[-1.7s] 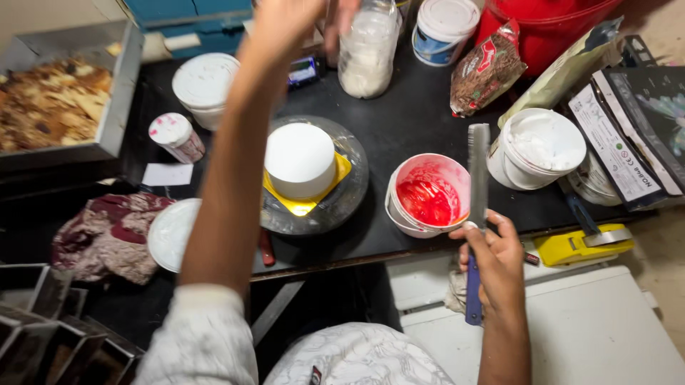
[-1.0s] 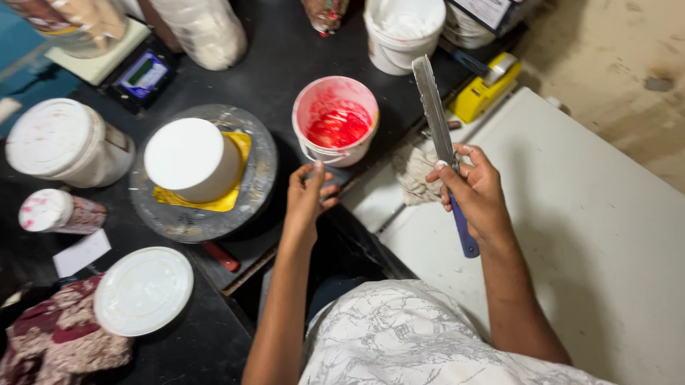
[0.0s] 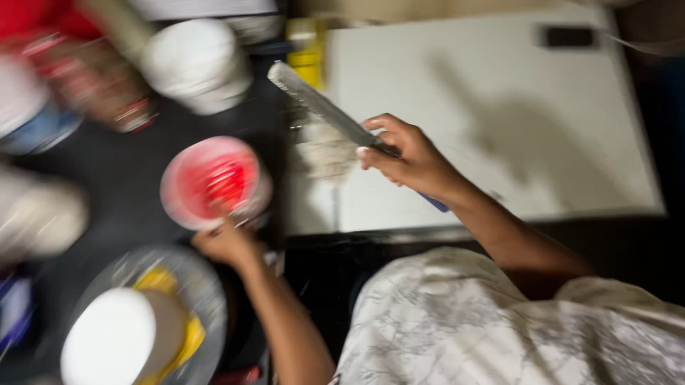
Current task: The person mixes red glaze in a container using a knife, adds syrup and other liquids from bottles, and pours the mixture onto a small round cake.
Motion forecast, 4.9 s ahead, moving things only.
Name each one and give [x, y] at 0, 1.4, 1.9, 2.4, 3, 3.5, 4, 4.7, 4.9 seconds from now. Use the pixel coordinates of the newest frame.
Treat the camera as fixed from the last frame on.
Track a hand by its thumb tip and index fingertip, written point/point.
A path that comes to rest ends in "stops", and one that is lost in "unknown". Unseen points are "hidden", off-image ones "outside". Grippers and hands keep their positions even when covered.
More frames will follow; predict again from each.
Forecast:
long knife with blue handle: [356, 134] outside outside hidden outside outside outside outside outside
small bucket of red glaze: [214, 184] outside stops
dark red syrup bottle: hidden hidden outside outside outside [680, 143] [590, 85] [582, 91] [599, 102]
left hand: [215, 198]/[212, 222] outside outside outside outside outside/[662, 130] [592, 97]/[609, 68] [587, 122]/[595, 69] [620, 127]/[593, 79]
right hand: [362, 156]/[362, 135] outside outside outside outside outside outside outside outside

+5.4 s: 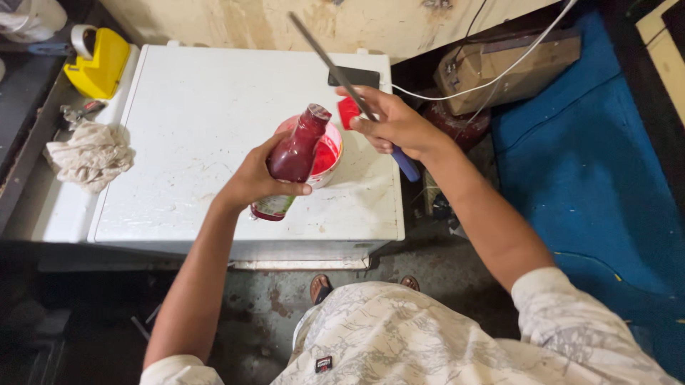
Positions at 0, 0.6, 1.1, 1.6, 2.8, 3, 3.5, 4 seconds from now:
long knife with blue handle: [355, 98] [362, 94] [348, 102] [339, 103] [362, 133] [412, 129] [525, 192] outside
dark red syrup bottle: [291, 163] [245, 144] [236, 145] [257, 146] [328, 171] [351, 157] [450, 184] outside
red syrup bottle cap: [350, 111] [356, 103] [341, 110] [331, 111] [362, 150] [398, 156] [501, 204] outside
left hand: [308, 193]/[295, 138] [262, 166]/[261, 116] [255, 169]/[251, 121] [275, 179]/[270, 121] [333, 203]/[334, 142] [350, 183]/[372, 131] [442, 205]/[494, 165] outside
right hand: [350, 127]/[338, 93] [352, 115]/[350, 86] [337, 122]/[344, 88] [331, 126]/[325, 88] [356, 165]/[365, 126] [396, 141]/[398, 158] [515, 190]/[496, 229] outside

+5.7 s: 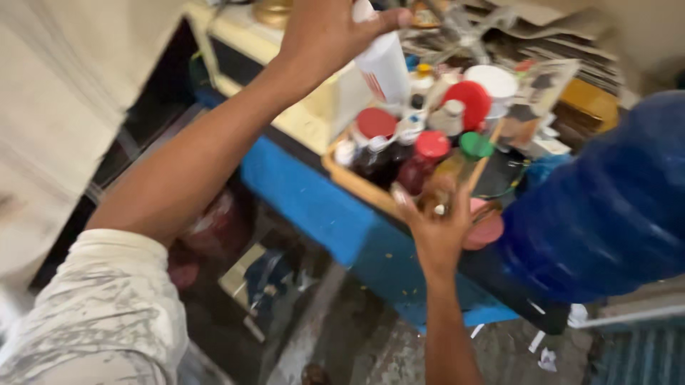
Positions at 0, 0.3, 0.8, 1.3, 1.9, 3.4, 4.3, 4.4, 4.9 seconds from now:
long knife with blue handle: [443, 203] [199, 206] outside outside outside outside [296, 340] [303, 345] [349, 343]
white flip-top bottle with red label: [380, 59] [161, 225] outside outside outside outside [255, 180] [293, 165] hidden
left hand: [394, 28]/[352, 8] [193, 177]/[119, 172] outside outside outside outside [280, 237]/[262, 161] [313, 216]/[290, 146] [448, 87]/[430, 81]
right hand: [400, 201]/[429, 188] [153, 256]/[212, 180] outside outside outside outside/[20, 384] [282, 348]/[294, 335] [287, 351]/[299, 338] [339, 361]/[348, 346]

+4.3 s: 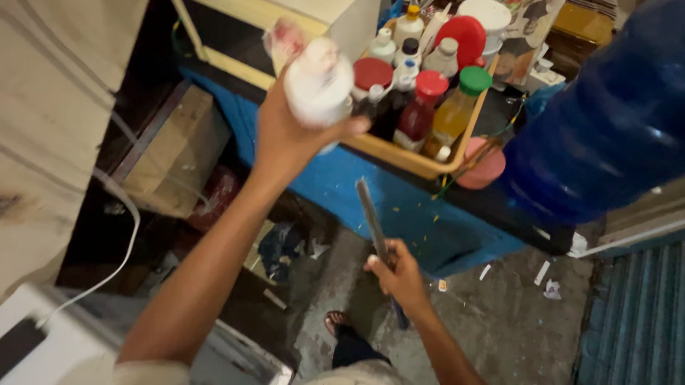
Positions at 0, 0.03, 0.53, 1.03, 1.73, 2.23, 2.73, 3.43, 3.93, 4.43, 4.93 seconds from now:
long knife with blue handle: [381, 251] [388, 254] [423, 247] [402, 249] [304, 258] outside outside outside hidden hidden hidden
white flip-top bottle with red label: [319, 88] [346, 63] hidden hidden hidden hidden hidden hidden hidden hidden hidden
left hand: [360, 127]/[319, 66] [381, 101]/[340, 43] outside unknown
right hand: [372, 261]/[377, 249] [377, 263]/[382, 251] [420, 263]/[423, 250] [406, 264]/[402, 250] [300, 264]/[295, 258] outside outside unknown

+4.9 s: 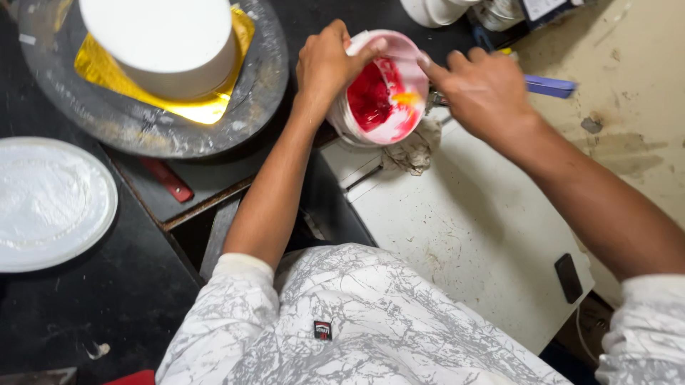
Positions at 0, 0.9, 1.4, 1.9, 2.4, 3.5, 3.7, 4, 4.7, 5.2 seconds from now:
long knife with blue handle: [476, 81] [442, 112] [427, 125] [429, 129] [450, 88] [395, 128] [393, 128] [398, 122] [391, 97] [471, 96]
small bucket of red glaze: [377, 90] [404, 74] [420, 76] [425, 81] [420, 80] [426, 79] [428, 79] [426, 78] [372, 53] [334, 41]
left hand: [381, 41]/[339, 45] [395, 50]/[352, 59] [420, 40]/[369, 41] [422, 42]/[376, 39] [425, 45]/[379, 41] [439, 42]/[394, 32] [441, 44]/[397, 31] [441, 44]/[395, 30] [341, 12]/[314, 46] [300, 13]/[279, 58]
right hand: [455, 85]/[426, 62] [419, 117]/[404, 103] [407, 129]/[395, 111] [419, 126]/[410, 104] [436, 85]/[431, 61] [409, 124]/[401, 129] [409, 124]/[402, 119] [420, 124]/[412, 101] [396, 117]/[383, 94] [453, 104]/[439, 80]

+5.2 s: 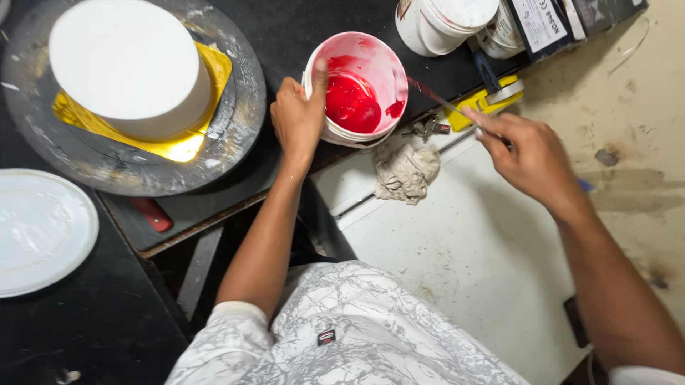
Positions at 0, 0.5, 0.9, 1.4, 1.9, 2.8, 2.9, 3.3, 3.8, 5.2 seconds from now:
long knife with blue handle: [495, 133] [518, 136] [453, 127] [437, 148] [445, 147] [427, 155] [436, 150] [451, 126] [434, 158] [430, 132]
small bucket of red glaze: [355, 89] [370, 98] [385, 78] [404, 80] [415, 92] [411, 88] [408, 95] [405, 94] [407, 87] [425, 86]
left hand: [324, 62]/[304, 102] [393, 48]/[358, 24] [412, 84]/[366, 72] [410, 63]/[364, 73] [425, 72]/[372, 75] [423, 64]/[371, 63] [415, 64]/[363, 67] [407, 73]/[358, 77] [409, 67]/[360, 71] [445, 59]/[394, 55]
right hand: [476, 140]/[461, 117] [518, 152]/[506, 135] [439, 123]/[429, 89] [427, 141]/[416, 114] [420, 151]/[412, 138] [421, 150]/[420, 119] [420, 151]/[411, 123] [425, 125]/[422, 99] [417, 153]/[410, 127] [431, 143]/[425, 123]

